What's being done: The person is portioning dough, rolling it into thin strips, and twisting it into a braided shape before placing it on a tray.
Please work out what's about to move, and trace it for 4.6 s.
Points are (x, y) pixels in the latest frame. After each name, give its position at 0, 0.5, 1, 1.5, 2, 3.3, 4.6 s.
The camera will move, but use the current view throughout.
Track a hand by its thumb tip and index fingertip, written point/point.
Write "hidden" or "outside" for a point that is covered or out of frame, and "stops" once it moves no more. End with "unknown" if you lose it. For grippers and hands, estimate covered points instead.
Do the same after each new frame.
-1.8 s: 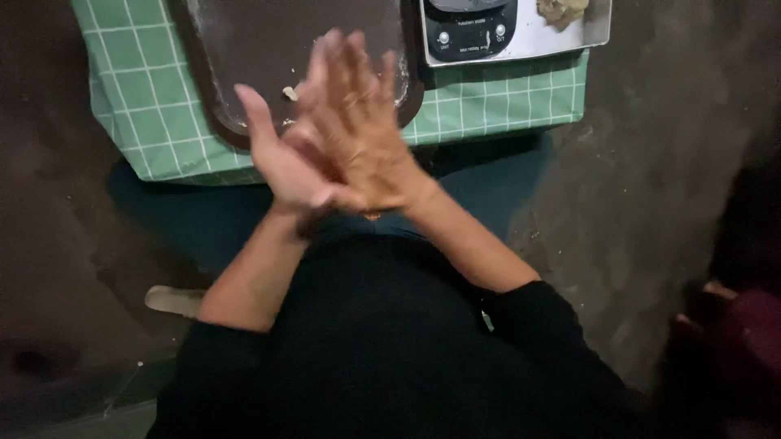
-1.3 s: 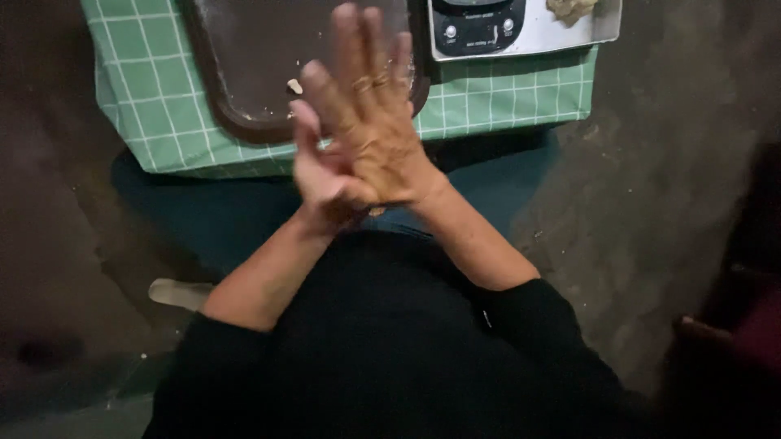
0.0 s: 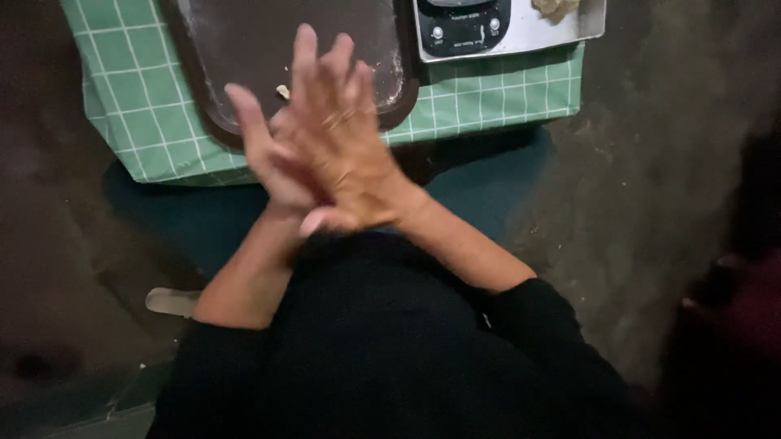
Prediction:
left hand: (228, 97)/(307, 30) (270, 118)/(350, 94) (256, 112)/(327, 60) (244, 91)/(315, 36) (245, 102)/(334, 41) (284, 121)/(333, 50) (284, 79)/(340, 37)
right hand: (304, 228)/(275, 124) (340, 205)/(313, 80) (311, 233)/(281, 115) (299, 244)/(271, 135) (329, 205)/(315, 78) (302, 230)/(275, 119) (294, 223)/(274, 125)

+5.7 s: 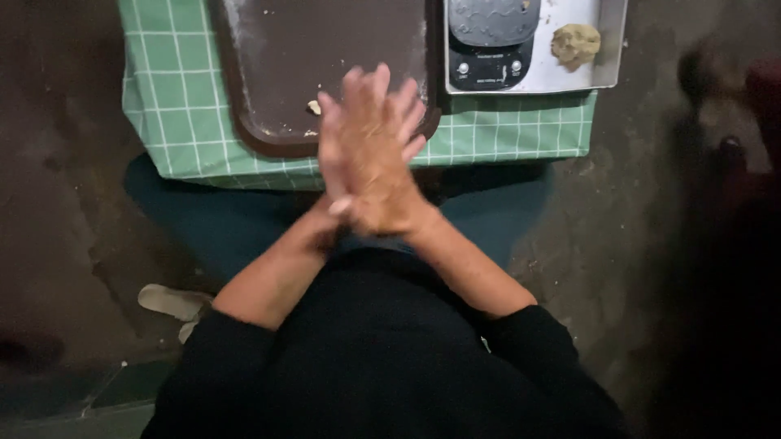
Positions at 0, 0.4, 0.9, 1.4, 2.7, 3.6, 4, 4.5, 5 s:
thin dough strip: hidden hidden hidden hidden (357, 124) (339, 69) stops
small dough scrap: (314, 107) (314, 107) (314, 107) (314, 107) (314, 107) (315, 108) (339, 116) (376, 128) hidden
left hand: (326, 105)/(386, 69) (302, 144)/(333, 63) (311, 246)/(279, 160) (320, 230)/(291, 137) (294, 80)/(375, 52) (314, 118)/(323, 90) (273, 113)/(278, 103) (366, 119)/(363, 120) (356, 120)/(364, 101)
right hand: (338, 203)/(351, 101) (341, 198)/(332, 103) (314, 224)/(299, 125) (349, 177)/(357, 83) (478, 135)/(470, 55) (418, 117)/(417, 80) (390, 105)/(389, 77) (368, 132)/(370, 110) (590, 35)/(582, 62)

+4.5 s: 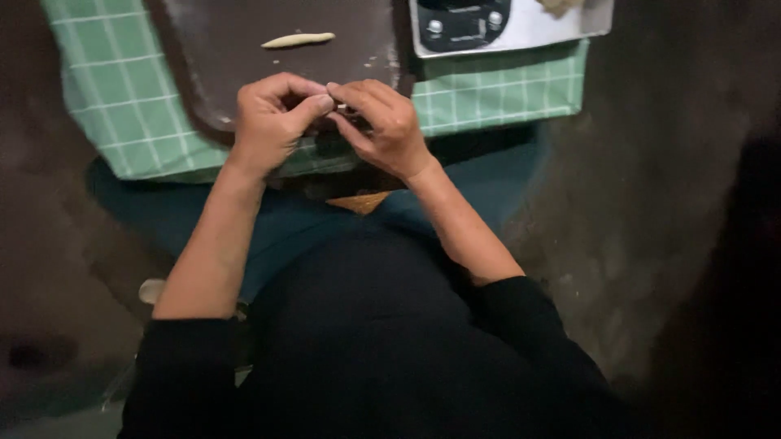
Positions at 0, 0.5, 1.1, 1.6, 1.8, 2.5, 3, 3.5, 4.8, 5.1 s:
thin dough strip: (298, 40) (298, 40) (298, 40) (298, 40) (298, 40) (292, 20) (297, 49) (297, 40) (297, 46) (295, 53)
left hand: (330, 96)/(326, 98) (318, 99)/(324, 76) (310, 93)/(314, 70) (306, 100)/(297, 65) (322, 118)/(304, 71) (341, 66)/(306, 5) (347, 125)/(318, 67) (344, 97)/(309, 37) (345, 105)/(320, 44) (350, 116)/(316, 56)
right hand: (332, 110)/(330, 86) outside/(569, 5) (562, 1)/(562, 4) (564, 15)/outside (545, 0)/outside (359, 57)/(356, 24) (360, 56)/(363, 19) stops

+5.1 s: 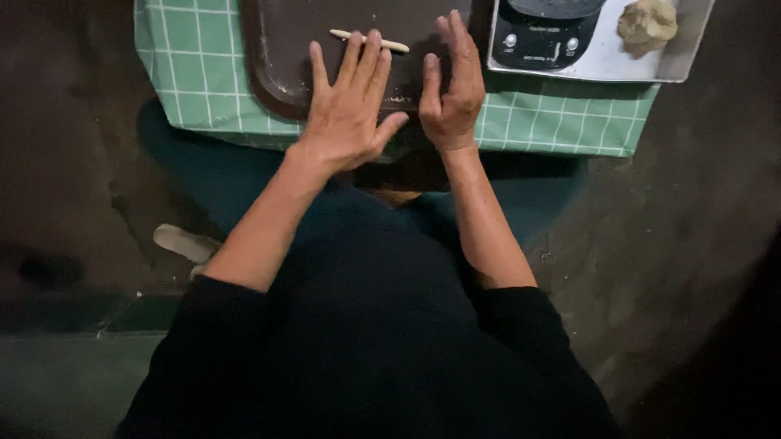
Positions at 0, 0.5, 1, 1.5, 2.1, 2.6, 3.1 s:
thin dough strip: (369, 40) (369, 42) (374, 12) (359, 57) hidden hidden (354, 20)
left hand: (407, 115)/(388, 48) (403, 121)/(389, 55) (415, 65)/outside (332, 117)/(310, 66) (320, 117)/(299, 68) (318, 122)/(295, 74) (318, 116)/(296, 68)
right hand: (434, 59)/(451, 22) (437, 59)/(448, 24) (438, 58)/(454, 20) (379, 59)/(392, 57) (329, 72)/(314, 12) (326, 42)/outside (355, 15)/(373, 18)

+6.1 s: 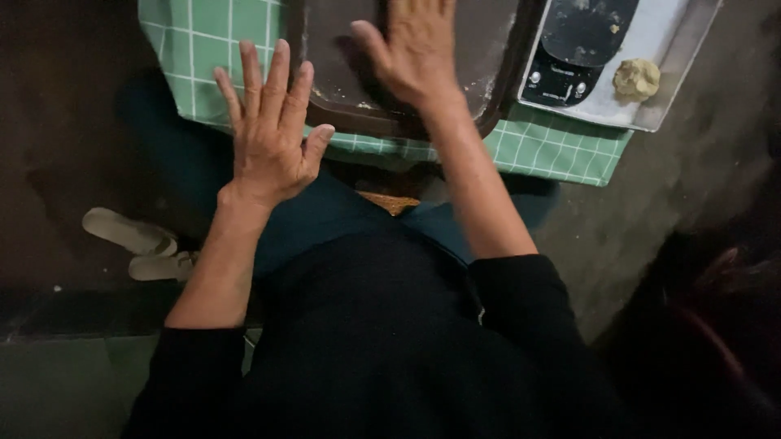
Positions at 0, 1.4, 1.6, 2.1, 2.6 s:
thin dough strip: hidden (396, 40) (396, 40) (396, 23) (423, 18)
left hand: (334, 126)/(310, 64) (315, 113)/(283, 45) (355, 102)/(334, 43) (447, 87)/(472, 23) (493, 85)/(515, 6)

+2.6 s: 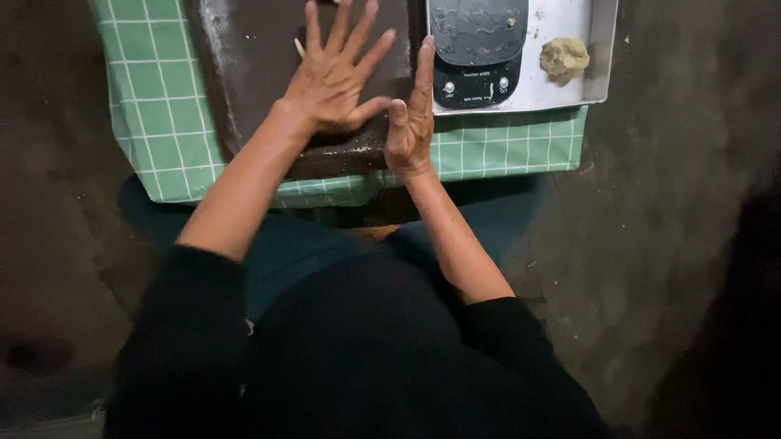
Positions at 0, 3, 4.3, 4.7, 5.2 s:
thin dough strip: (315, 68) (322, 79) (327, 92) (327, 104) (332, 108)
right hand: (399, 102)/(427, 51) (338, 99)/(348, 102) (343, 98)/(340, 76) (347, 105)/(342, 105) (342, 108)/(338, 104)

